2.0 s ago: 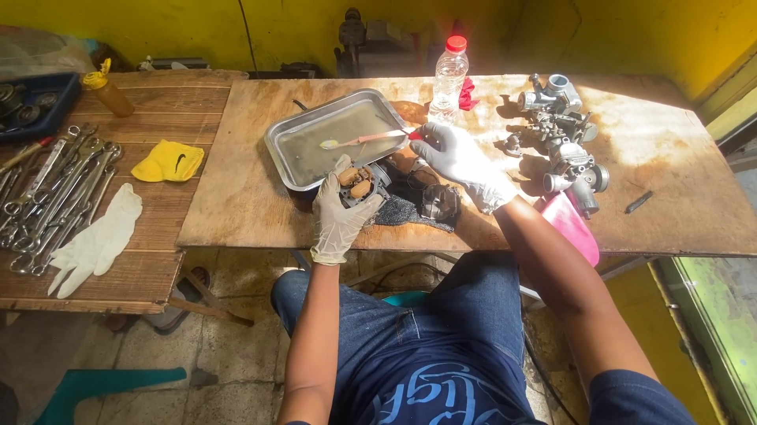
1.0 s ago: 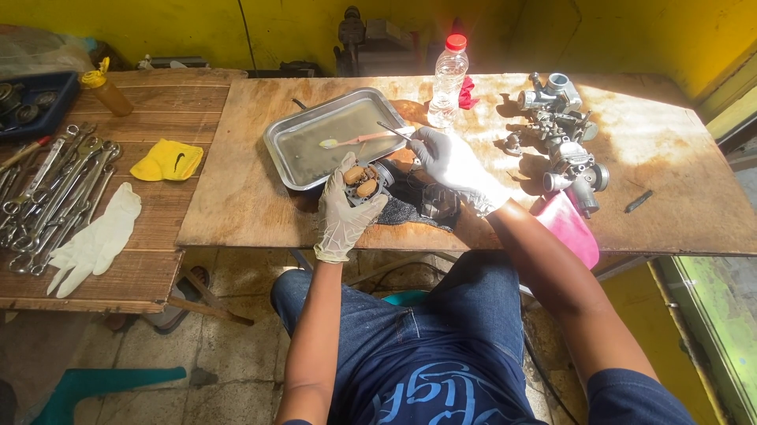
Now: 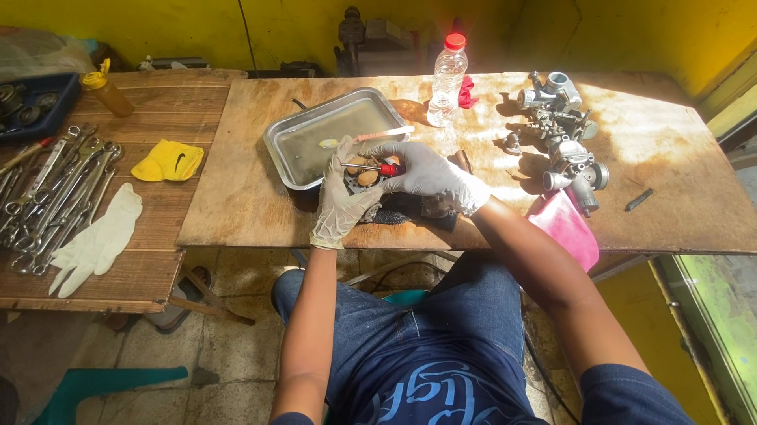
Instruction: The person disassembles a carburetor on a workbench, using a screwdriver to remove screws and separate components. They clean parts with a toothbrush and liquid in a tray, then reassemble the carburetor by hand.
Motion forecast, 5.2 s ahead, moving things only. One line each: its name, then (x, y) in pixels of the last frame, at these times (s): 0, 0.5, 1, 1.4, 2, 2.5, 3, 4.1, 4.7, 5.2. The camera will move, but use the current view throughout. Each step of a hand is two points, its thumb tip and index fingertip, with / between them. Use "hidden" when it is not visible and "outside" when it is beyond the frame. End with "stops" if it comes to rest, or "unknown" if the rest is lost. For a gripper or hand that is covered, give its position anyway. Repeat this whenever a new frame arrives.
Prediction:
carburetor body with tan floats: (365, 181) (368, 188) (376, 194) (372, 192) (365, 188) (366, 186) (366, 190) (355, 190) (355, 185) (356, 197)
screwdriver shaft with red collar: (388, 170) (387, 171) (394, 165) (391, 162) (385, 158) (378, 159) (374, 157) (369, 159) (418, 96) (439, 100)
left hand: (384, 189)/(350, 140) (375, 180)/(345, 139) (384, 157)/(360, 132) (338, 141)/(346, 144) (334, 128)/(350, 134) (303, 134)/(335, 133) (304, 142)/(339, 133) (303, 160)/(311, 139) (327, 165)/(315, 145) (325, 155)/(309, 140)
right hand: (372, 191)/(364, 156) (371, 189)/(371, 163) (379, 177)/(387, 171) (377, 170)/(392, 177) (374, 160)/(386, 151) (352, 170)/(370, 148) (346, 170)/(370, 146) (345, 171)/(366, 156) (408, 101)/(404, 111) (423, 105)/(421, 111)

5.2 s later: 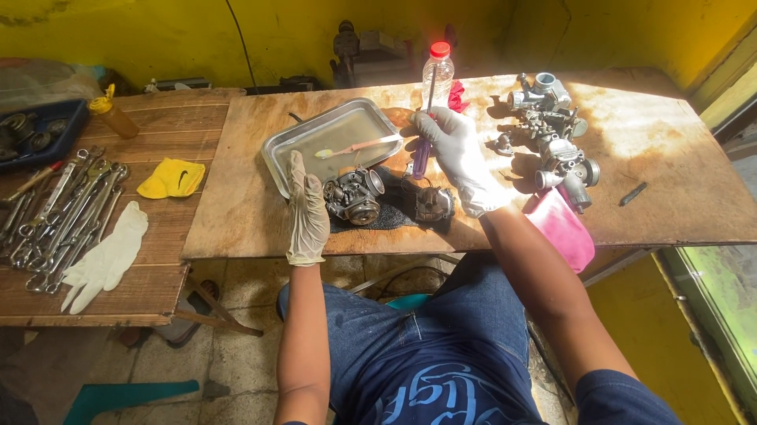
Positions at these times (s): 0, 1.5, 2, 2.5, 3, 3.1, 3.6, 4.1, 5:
carburetor body with tan floats: (352, 196) (352, 196) (352, 196) (352, 196) (352, 196) (352, 196) (352, 196) (347, 210) (351, 193)
screwdriver shaft with red collar: (428, 110) (489, 185) (433, 221) (400, 251) (404, 251) (404, 251) hidden hidden hidden
purple screwdriver handle: (421, 157) (390, 270) (375, 261) (385, 273) (386, 273) (385, 273) (385, 278) (366, 172) (381, 170)
left hand: (319, 168)/(303, 155) (403, 285)/(392, 294) (385, 274)/(384, 273) (396, 283)/(377, 277) (394, 291)/(386, 274) (398, 296)/(391, 273) (397, 284)/(392, 275) (338, 203)/(308, 184) (345, 209)/(331, 189)
right hand: (412, 116)/(411, 120) (481, 172)/(481, 167) (433, 228)/(428, 215) (419, 237)/(411, 245) (423, 236)/(421, 236) (417, 239)/(412, 245) (381, 276)/(390, 272) (355, 191)/(371, 187) (368, 197)/(377, 166)

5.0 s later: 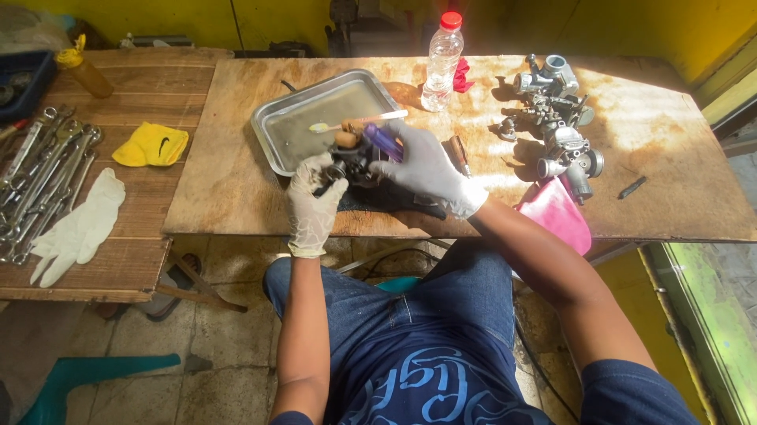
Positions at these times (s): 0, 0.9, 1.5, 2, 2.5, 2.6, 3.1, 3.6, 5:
carburetor body with tan floats: (352, 163) (366, 177) stops
screwdriver shaft with red collar: hidden (395, 114) (370, 140) (370, 140) (371, 144) (371, 141) (366, 144) (368, 142) hidden
purple screwdriver handle: (383, 142) (425, 60) (379, 97) (377, 98) (378, 96) (378, 96) (371, 104) (373, 103) (489, 317)
left hand: (344, 180)/(329, 158) (355, 200)/(345, 193) stops
right hand: (369, 169)/(379, 137) (393, 77)/(392, 70) (348, 116)/(364, 111) (342, 122)/(364, 109) (356, 111)/(359, 62) (361, 112)/(352, 72) (350, 124)/(353, 72) (362, 115)/(358, 69) (408, 168)/(421, 136)

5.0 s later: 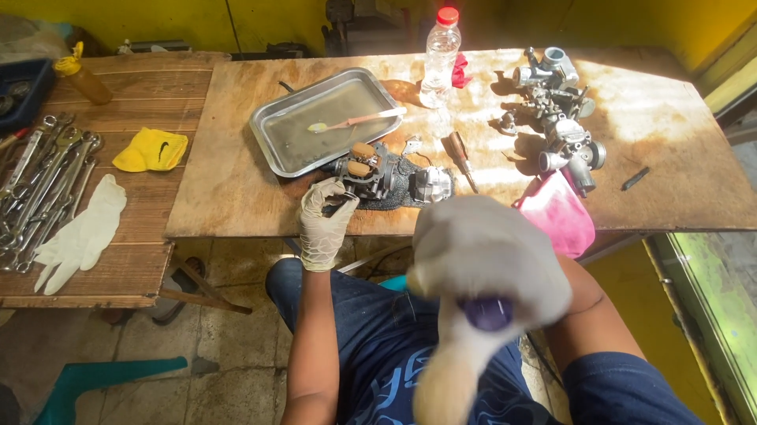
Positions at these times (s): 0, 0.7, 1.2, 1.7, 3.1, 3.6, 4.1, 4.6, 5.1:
carburetor body with tan floats: (362, 174) (359, 170) (361, 170) (361, 169) (345, 170) (347, 164) stops
screwdriver shaft with red collar: hidden hidden (425, 135) (433, 149) (446, 142) (423, 161) (429, 147) (439, 104) (393, 161)
purple screwdriver handle: (486, 312) (396, 113) (399, 130) (409, 153) (416, 153) (386, 178) (354, 184) (357, 184) (365, 186)
left hand: (356, 196)/(341, 191) (351, 196)/(337, 189) (353, 195)/(338, 187) (353, 195)/(340, 187) (354, 195)/(306, 168) (359, 195)/(332, 180) (360, 191)/(346, 172) (365, 190)/(350, 171) (370, 193)/(355, 178)
right hand: (401, 164)/(412, 131) (384, 125)/(377, 86) (428, 148)/(414, 131) (443, 152)/(433, 144) (449, 153)/(456, 147) (427, 171)/(412, 148) (436, 152)/(424, 149) (418, 105)/(414, 103) (393, 133)/(379, 156)

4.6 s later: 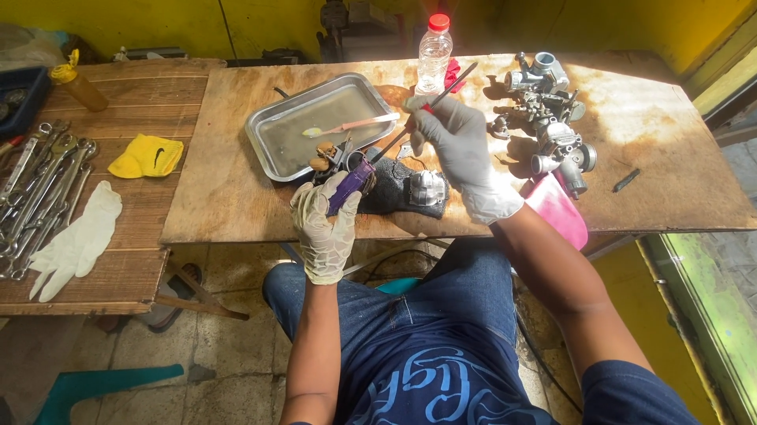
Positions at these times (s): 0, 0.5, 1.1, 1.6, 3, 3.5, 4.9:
carburetor body with tan floats: (341, 165) (341, 165) (341, 165) (341, 165) (337, 170) (336, 171) (352, 184)
screwdriver shaft with red collar: (427, 107) (383, 162) (384, 169) (424, 114) (412, 116) (407, 127) (407, 127)
purple screwdriver handle: (349, 187) (357, 188) (359, 192) (397, 132) hidden (418, 143) (418, 143)
metal carburetor float bowl: (426, 188) (426, 188) (426, 188) (426, 188) (426, 188) (416, 180) (370, 153)
left hand: (358, 193)/(343, 174) (363, 195)/(347, 181) (372, 198)/(356, 181) (330, 186)/(308, 162) (320, 188)/(311, 172) (323, 186)/(310, 170) (359, 192)/(330, 159)
right hand: (407, 109)/(404, 107) (383, 136)/(371, 159) (384, 155)/(365, 158) (405, 126)/(409, 96) (412, 128)/(419, 114) (407, 196)/(409, 164) (370, 175)/(374, 126)

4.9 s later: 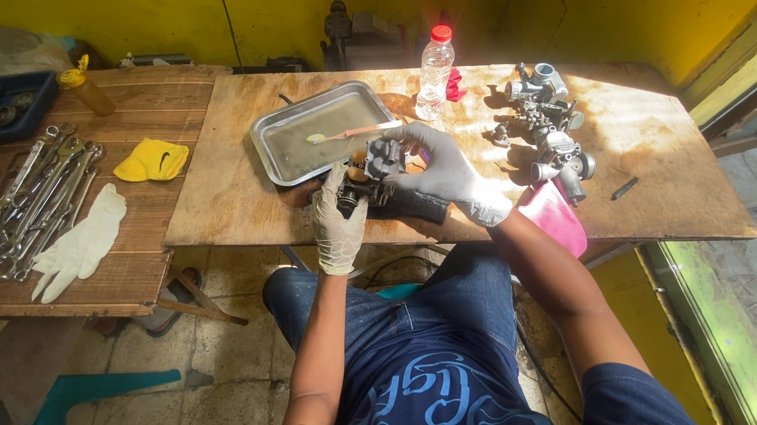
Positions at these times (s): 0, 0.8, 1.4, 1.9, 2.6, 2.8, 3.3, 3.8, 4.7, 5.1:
carburetor body with tan floats: (361, 189) (362, 177) (352, 177) (346, 178) (348, 169) stops
metal carburetor float bowl: (384, 158) (414, 156) (427, 178) (430, 175) (410, 180) (405, 181) (392, 200) (390, 203) (349, 193) (359, 195)
thin black rubber gasket: (417, 165) (417, 165) (417, 165) (417, 165) (417, 165) (417, 165) (417, 165) (417, 165) (400, 161) (388, 179)
left hand: (366, 197)/(338, 164) (363, 195)/(333, 164) (356, 196)/(320, 166) (363, 198)/(295, 165) (374, 207)/(294, 165) (385, 209)/(303, 163) (415, 224)/(368, 172) (400, 206)/(375, 186) (364, 206)/(333, 188) (369, 208)/(341, 190)
right hand: (378, 181)/(382, 133) (415, 148)/(411, 148) (414, 192)/(420, 171) (417, 184)/(423, 166) (418, 163)/(417, 151) (410, 165)/(406, 166) (395, 182)/(387, 191) (395, 182)/(394, 197) (406, 161)/(408, 159) (396, 172)/(401, 175)

